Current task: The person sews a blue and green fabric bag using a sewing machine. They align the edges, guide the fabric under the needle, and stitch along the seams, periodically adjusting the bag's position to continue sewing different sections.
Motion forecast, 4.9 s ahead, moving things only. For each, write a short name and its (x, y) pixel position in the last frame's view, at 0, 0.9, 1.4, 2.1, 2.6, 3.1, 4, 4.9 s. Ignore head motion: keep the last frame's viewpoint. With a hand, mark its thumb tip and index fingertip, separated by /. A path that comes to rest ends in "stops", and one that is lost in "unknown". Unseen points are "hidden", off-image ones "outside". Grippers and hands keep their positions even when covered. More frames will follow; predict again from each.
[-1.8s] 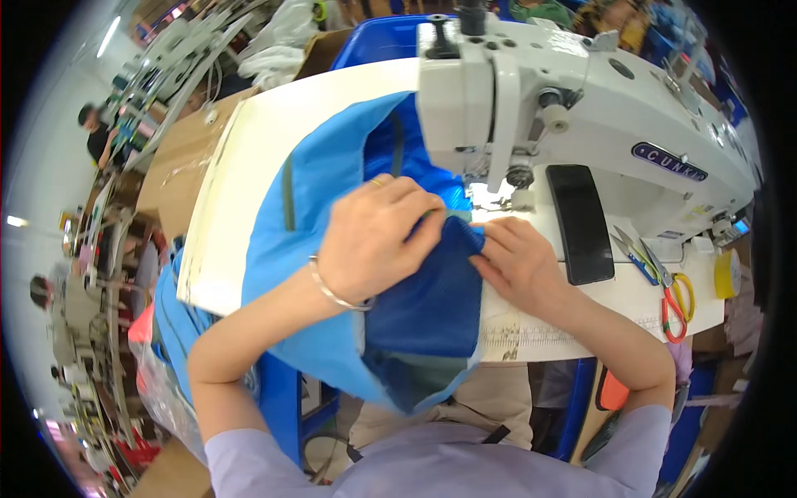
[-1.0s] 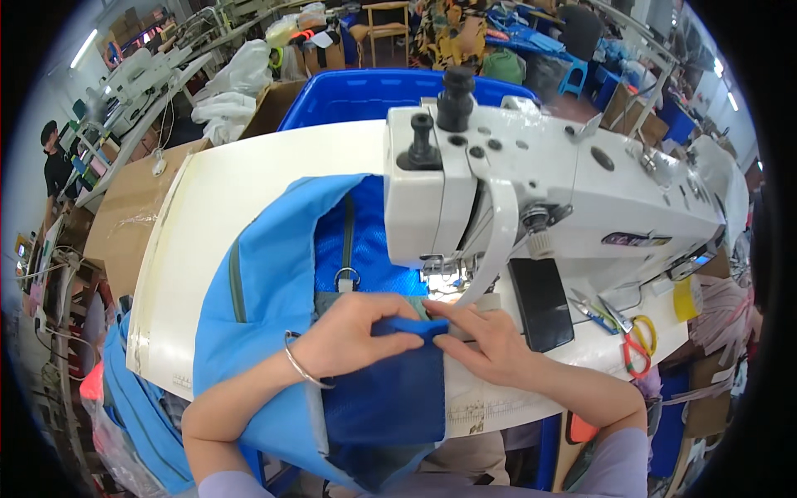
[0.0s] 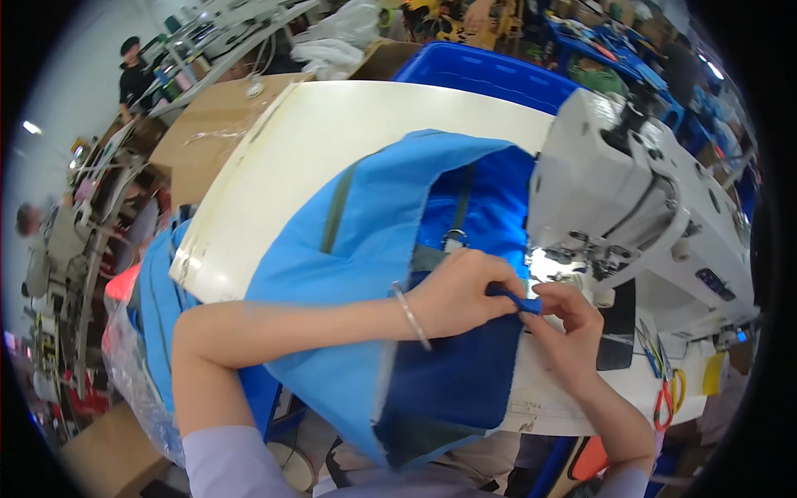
blue and green fabric bag: (401, 289) (407, 284) (400, 291) (402, 288) (402, 289) (402, 290) (413, 292) (409, 304)
left hand: (506, 309)/(513, 294) (519, 310)/(522, 297) (519, 306)/(521, 298) (521, 306)/(523, 298) (519, 307)/(522, 299) (519, 309)/(522, 300) (523, 308)/(522, 301) (485, 296)/(489, 286)
right hand: (521, 318)/(526, 297) (529, 314)/(532, 306) (537, 306)/(536, 300) (541, 305)/(541, 302) (540, 306)/(539, 303) (540, 307)/(541, 303) (551, 295)/(549, 294) (501, 334)/(508, 317)

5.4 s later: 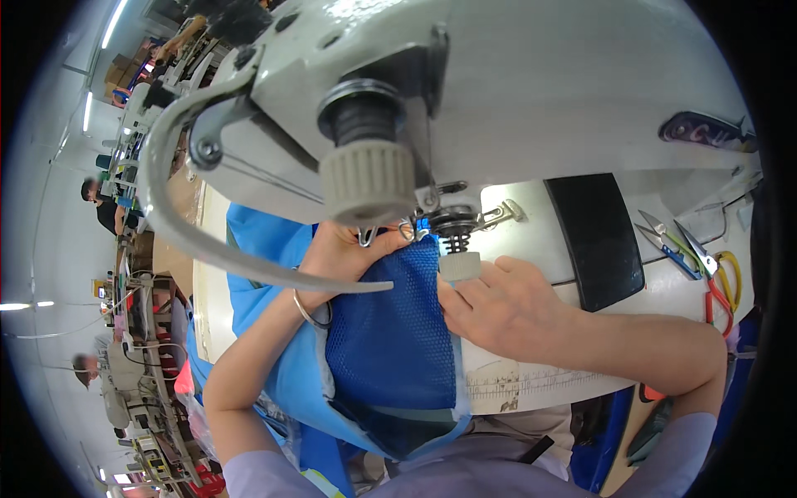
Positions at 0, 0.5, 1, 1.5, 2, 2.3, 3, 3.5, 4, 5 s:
blue and green fabric bag: (346, 305) (344, 307) (343, 316) (345, 320) (342, 308) (336, 292) (341, 282) (345, 285) (340, 287) (337, 326)
left hand: (404, 239)/(406, 224) (419, 235)/(407, 223) (393, 254)/(420, 234) (387, 254)/(420, 237) (400, 262)/(424, 238) (407, 258)/(423, 238) (410, 245)/(424, 228) (415, 248)/(427, 225) (410, 240)/(427, 220) (408, 277)/(401, 250)
right hand: (460, 303)/(444, 282) (464, 303)/(449, 282) (464, 304)/(446, 280) (453, 306)/(432, 272) (458, 307)/(455, 285) (462, 310)/(462, 280) (471, 283)/(470, 266) (474, 272)/(483, 269) (468, 284)/(467, 270) (460, 329)/(439, 299)

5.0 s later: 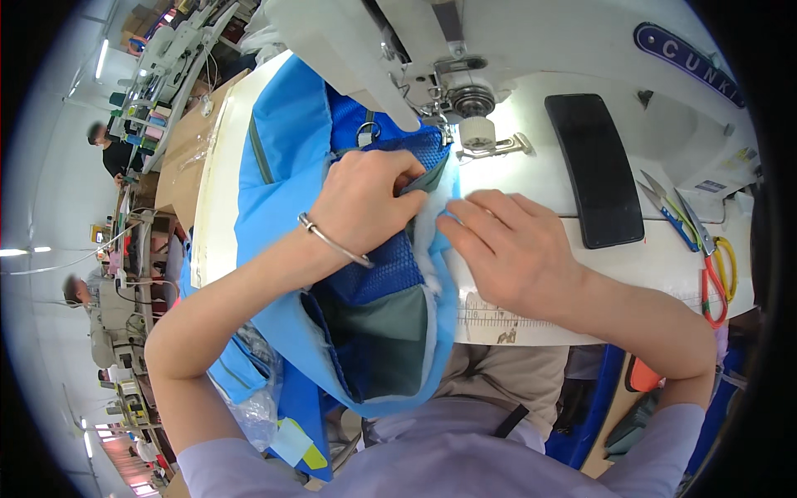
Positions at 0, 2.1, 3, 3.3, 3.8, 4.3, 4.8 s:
blue and green fabric bag: (342, 237) (345, 219) (335, 207) (337, 210) (342, 205) (344, 200) (340, 219)
left hand: (418, 198)/(414, 173) (436, 197)/(426, 206) (400, 196)/(433, 179) (420, 210)/(452, 177) (425, 189)/(452, 164) (420, 201)/(448, 174) (381, 341)/(408, 312)
right hand: (465, 254)/(448, 216) (468, 216)/(458, 191) (483, 261)/(471, 242) (483, 258)/(471, 242) (484, 248)/(472, 226) (483, 238)/(464, 213) (460, 283)/(454, 263)

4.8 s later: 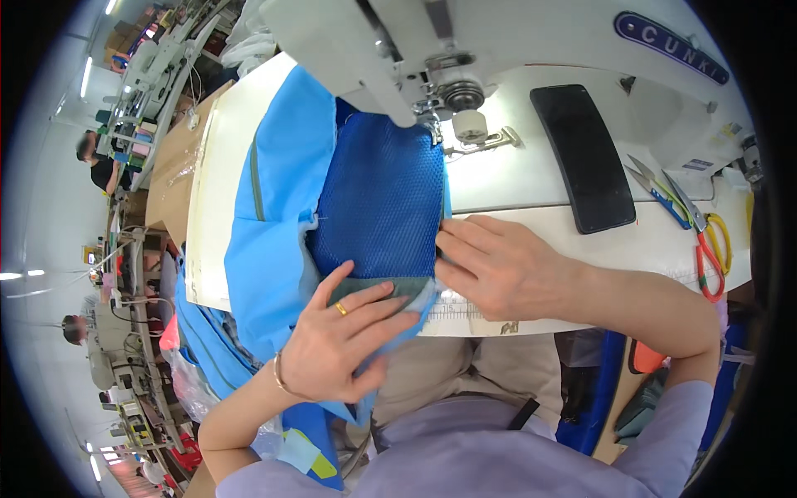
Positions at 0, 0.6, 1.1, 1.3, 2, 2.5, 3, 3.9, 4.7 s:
blue and green fabric bag: (334, 224) (339, 236) (340, 239) (341, 244) (332, 236) (308, 240) (329, 255) (349, 242) (348, 237)
left hand: (384, 344)/(409, 312) (412, 229)/(395, 219) (393, 223)/(388, 225) (234, 251)/(236, 242) (271, 298)/(294, 290) (212, 274)/(229, 256) (408, 255)/(392, 245) (384, 278)/(384, 271) (396, 244)/(426, 232)
right hand: (459, 280)/(451, 260) (468, 290)/(467, 277) (455, 339)/(433, 324) (453, 374)/(419, 363) (413, 395)/(391, 389) (396, 383)/(387, 373) (392, 405)/(384, 389) (447, 313)/(448, 274) (442, 309)/(442, 276)

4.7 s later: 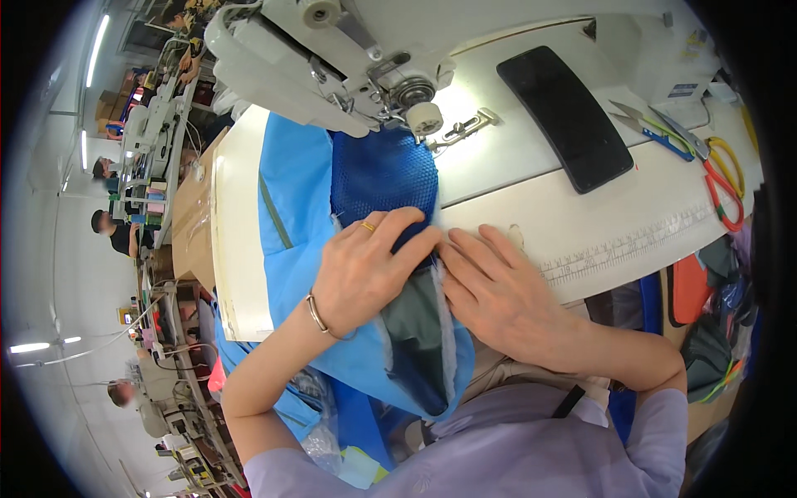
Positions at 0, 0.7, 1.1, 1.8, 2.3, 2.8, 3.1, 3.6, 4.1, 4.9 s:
blue and green fabric bag: (357, 249) (357, 249) (356, 247) (354, 243) (346, 233) (350, 235) (350, 232) (352, 231) (346, 236) (352, 239)
left hand: (405, 247)/(429, 229) (393, 242)/(405, 226) (410, 247)/(422, 230) (417, 232)/(429, 203) (415, 216)/(416, 196) (421, 248)/(435, 209) (421, 253)/(443, 212) (425, 230)/(442, 192) (409, 213)/(429, 180) (418, 243)/(435, 200)
right hand: (461, 300)/(454, 267) (479, 309)/(473, 285) (478, 256)/(459, 232) (480, 247)/(460, 225) (466, 239)/(445, 226) (482, 263)/(469, 246) (494, 264)/(475, 245) (495, 259)/(472, 233) (473, 241)/(455, 226) (478, 235)/(465, 224)

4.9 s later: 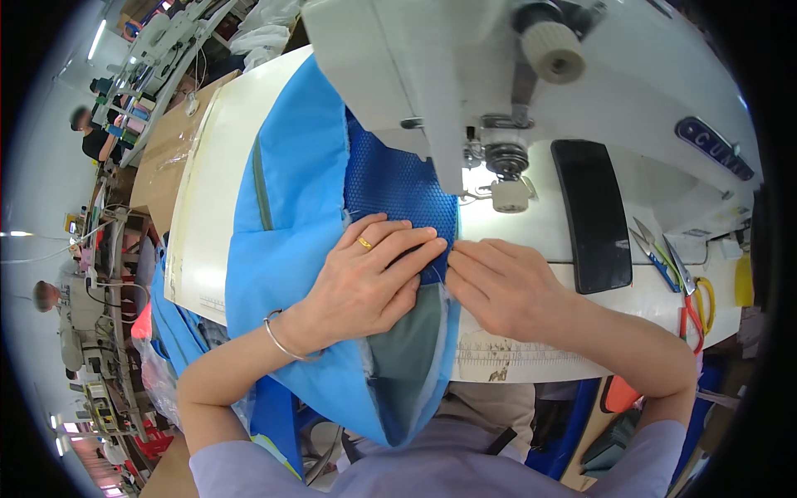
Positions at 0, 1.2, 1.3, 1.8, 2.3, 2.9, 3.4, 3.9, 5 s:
blue and green fabric bag: (340, 251) (330, 250) (328, 253) (333, 257) (332, 259) (330, 259) (331, 250) (331, 244) (328, 240)
left hand: (406, 277)/(440, 243) (416, 267)/(420, 232) (411, 262)/(415, 230) (407, 242)/(415, 217) (402, 249)/(421, 230) (402, 255)/(414, 242) (408, 237)/(434, 226) (410, 231)/(425, 224) (405, 236)/(416, 221)
right hand: (468, 290)/(462, 277) (442, 350)/(429, 325) (441, 354)/(430, 328) (434, 349)/(434, 333) (435, 342)/(437, 328) (432, 323)/(435, 264) (429, 349)/(430, 282) (453, 270)/(455, 230) (450, 240)/(457, 231)

